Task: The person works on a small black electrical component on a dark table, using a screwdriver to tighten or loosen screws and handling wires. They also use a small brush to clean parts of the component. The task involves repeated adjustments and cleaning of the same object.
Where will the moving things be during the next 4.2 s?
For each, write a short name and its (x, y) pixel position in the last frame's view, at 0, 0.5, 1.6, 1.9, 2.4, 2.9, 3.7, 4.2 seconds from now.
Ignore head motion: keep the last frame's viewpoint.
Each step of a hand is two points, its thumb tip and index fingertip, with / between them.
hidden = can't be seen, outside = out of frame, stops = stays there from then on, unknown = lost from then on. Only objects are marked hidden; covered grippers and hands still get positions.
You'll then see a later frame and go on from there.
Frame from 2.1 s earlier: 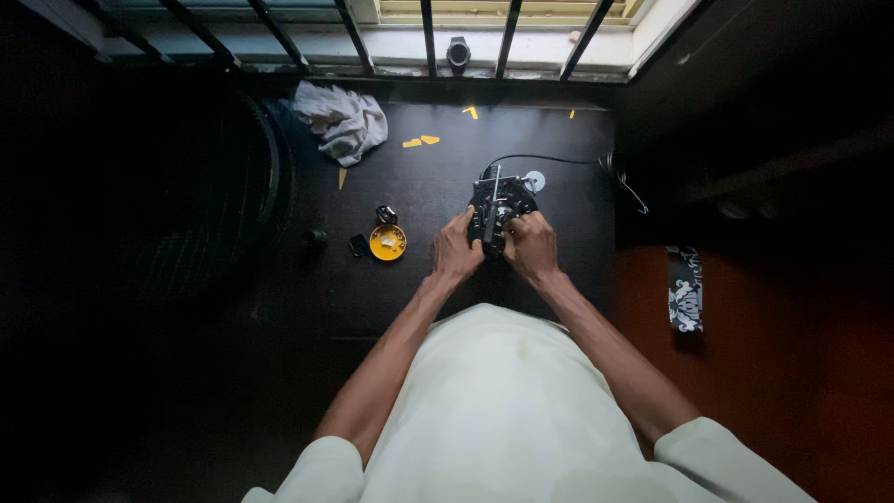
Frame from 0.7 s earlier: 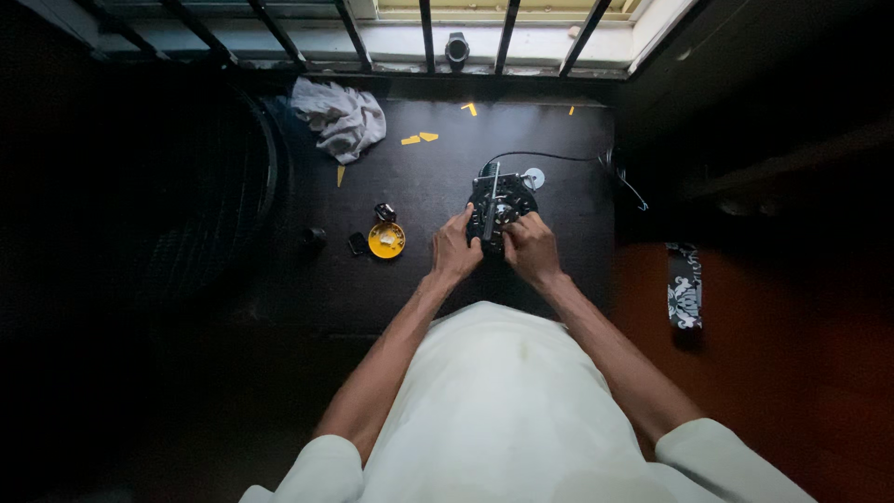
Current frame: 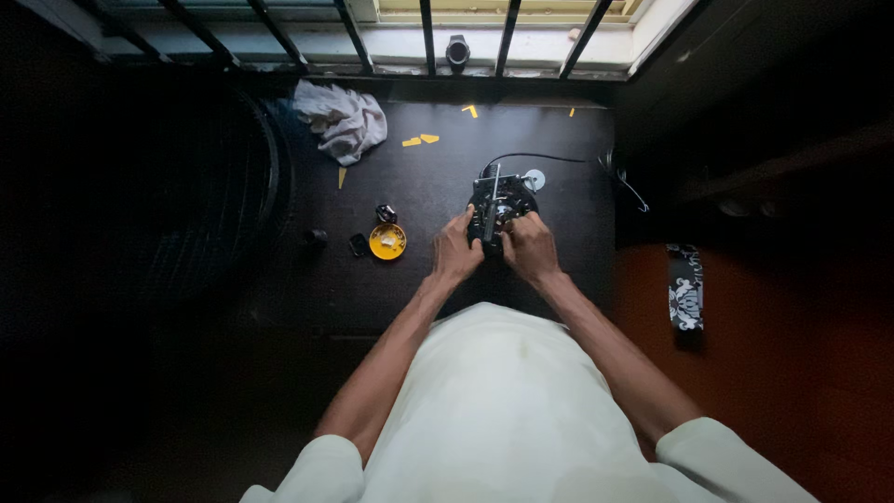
black-handled screwdriver: (492, 208) (494, 197) (499, 219) (513, 227) (538, 220) (537, 219) (536, 218) (525, 218)
left hand: (475, 242)/(468, 204) (496, 223)/(486, 216) (504, 234)/(501, 225) (484, 214)/(490, 218) (499, 223)/(504, 224) (499, 241)/(495, 220) stops
right hand: (506, 233)/(509, 233) (505, 232)/(509, 234) (518, 227)/(515, 223) (529, 227)/(529, 223) (522, 219)/(522, 212) (523, 220)/(526, 213) (523, 217)/(528, 210) (511, 220)/(524, 213)

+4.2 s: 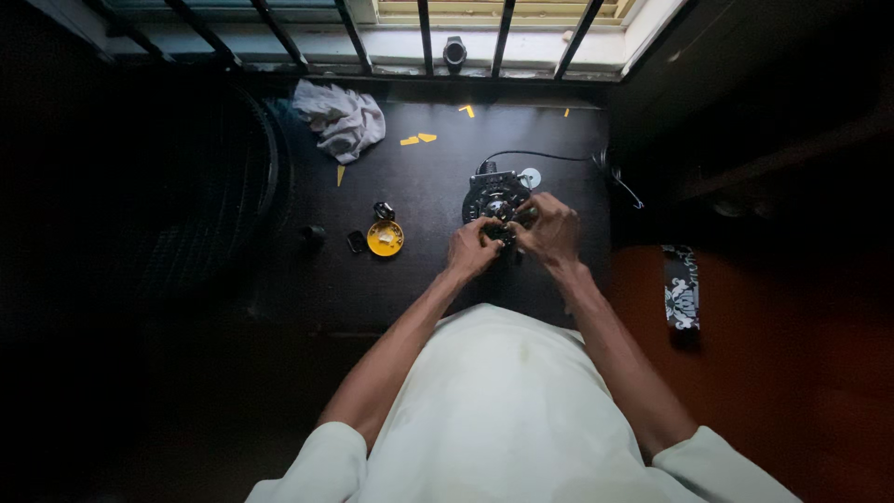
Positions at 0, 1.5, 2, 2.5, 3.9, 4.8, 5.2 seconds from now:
black-handled screwdriver: (524, 218) (520, 197) stops
left hand: (499, 242)/(496, 223) (498, 239)/(487, 200) stops
right hand: (509, 221)/(522, 213) (520, 207)/(519, 168) (519, 204)/(514, 164) (518, 203)/(516, 163) (518, 206)/(512, 166) (514, 202)/(516, 176) (512, 200)/(519, 167)

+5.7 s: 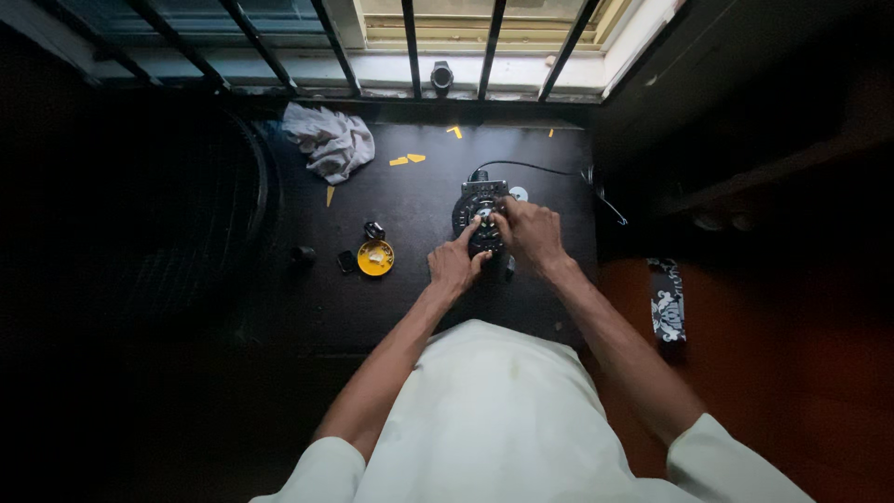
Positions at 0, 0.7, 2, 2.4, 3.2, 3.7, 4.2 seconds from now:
black-handled screwdriver: (503, 212) (508, 215) (545, 218) (539, 214) (534, 214) (525, 213) (521, 213)
left hand: (489, 254)/(478, 216) (489, 256)/(480, 217) (482, 218)/(487, 211) (482, 222)/(484, 208) (485, 226)/(486, 214) stops
right hand: (496, 215)/(503, 212) (506, 223)/(508, 190) (532, 216)/(536, 210) (524, 213)/(526, 207) (520, 217)/(522, 208) (509, 207)/(521, 198) (518, 202)/(524, 191)

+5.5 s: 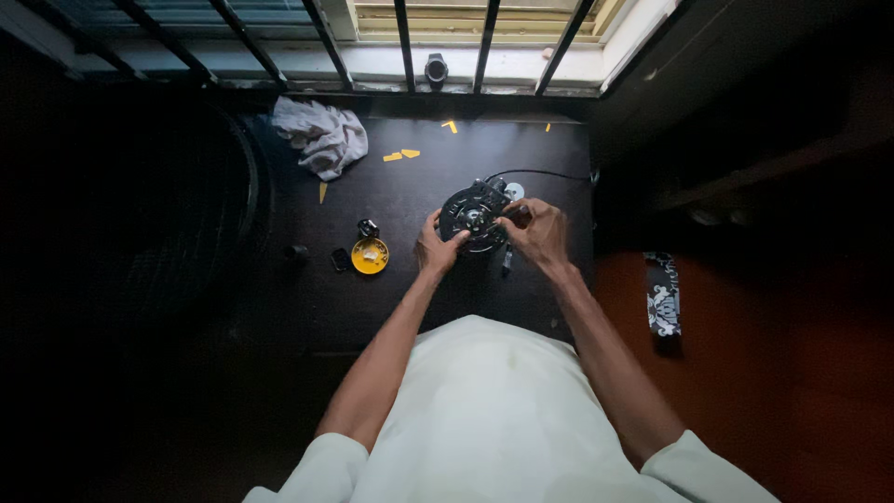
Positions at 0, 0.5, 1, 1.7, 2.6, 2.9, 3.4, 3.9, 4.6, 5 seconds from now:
black-handled screwdriver: (517, 215) (524, 211) (520, 210) (516, 211) (507, 206) (509, 207) (516, 207) (504, 201) (502, 199) (494, 202)
left hand: (467, 233)/(440, 210) (459, 233)/(447, 204) (459, 230)/(445, 202) (461, 231)/(448, 203) (461, 230)/(441, 202) (474, 243)/(450, 198) (477, 244)/(458, 207) (476, 244)/(461, 213) stops
right hand: (500, 218)/(507, 212) (505, 214)/(510, 204) (504, 216)/(509, 206) (499, 214)/(510, 196) (502, 204)/(506, 186) (498, 208)/(507, 200) (503, 210)/(504, 204) (487, 202)/(490, 196) stops

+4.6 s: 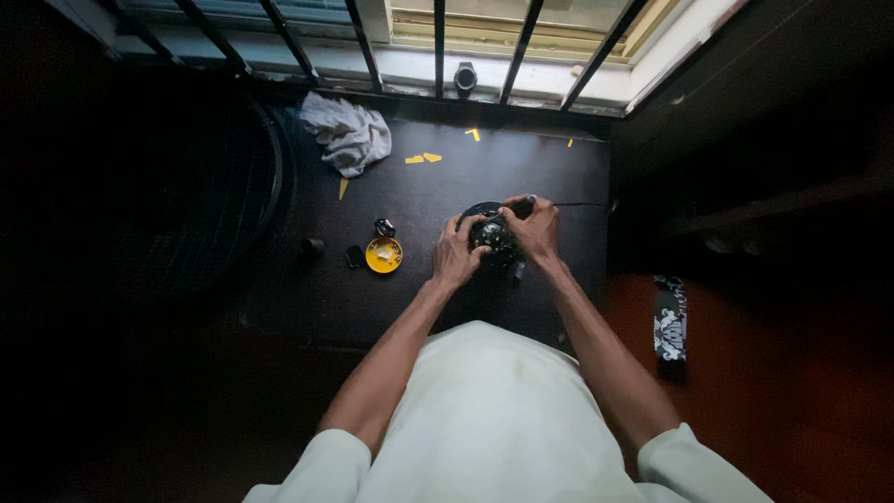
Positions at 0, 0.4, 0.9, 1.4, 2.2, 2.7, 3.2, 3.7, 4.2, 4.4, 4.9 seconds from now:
black-handled screwdriver: (520, 208) (511, 211) (506, 205) (506, 207) (505, 207) (504, 207) (509, 191) (427, 218) stops
black power cord: (585, 204) (585, 204) (585, 204) (585, 204) (585, 204) (585, 204) (585, 204) (585, 204) (585, 204) (585, 204) (564, 238)
left hand: (487, 250)/(480, 216) (488, 249)/(481, 217) (489, 250)/(476, 213) (491, 250)/(479, 217) (491, 248)/(481, 216) (491, 249)/(480, 217) (482, 232)/(479, 216) (440, 242)/(441, 242) (437, 247)/(425, 244) (438, 260)/(421, 253) (470, 260)/(467, 262)
right hand: (504, 209)/(506, 204) (500, 211)/(507, 206) (496, 207)/(500, 184) (492, 206)/(503, 189) (492, 210)/(499, 187) (493, 204)/(502, 194) (496, 196)/(504, 183) (501, 191)/(503, 190) (513, 223)/(513, 220) (532, 223)/(524, 203) (549, 232)/(533, 210)

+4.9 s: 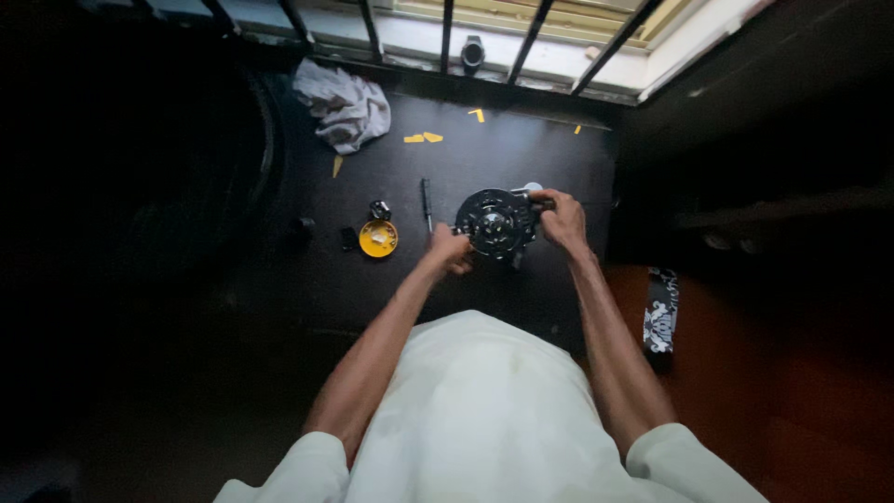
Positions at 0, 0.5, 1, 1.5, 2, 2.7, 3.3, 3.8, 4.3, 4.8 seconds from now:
black round fan motor: (496, 224) (498, 204) (500, 207) (472, 179) (451, 169) stops
black power cord: (562, 223) (540, 255) (542, 269) (509, 209) (514, 236) (549, 230) (490, 216) (483, 259) (505, 245) (501, 236)
left hand: (468, 243)/(465, 245) (470, 218)/(457, 203) (477, 224)/(464, 216) (464, 222)/(469, 233) (500, 225)/(507, 227) (484, 227)/(476, 242) (481, 218)/(486, 197) (483, 242)/(477, 228) (488, 230)/(498, 235) (489, 227)/(496, 222)
right hand: (552, 219)/(536, 195) (542, 228)/(538, 226) (532, 230)/(535, 229) (511, 197)/(511, 198) (521, 207)/(514, 197) (552, 221)/(553, 217) (539, 232)/(526, 221) (511, 247)/(499, 233) (518, 213)/(516, 204) (517, 220)/(521, 220)

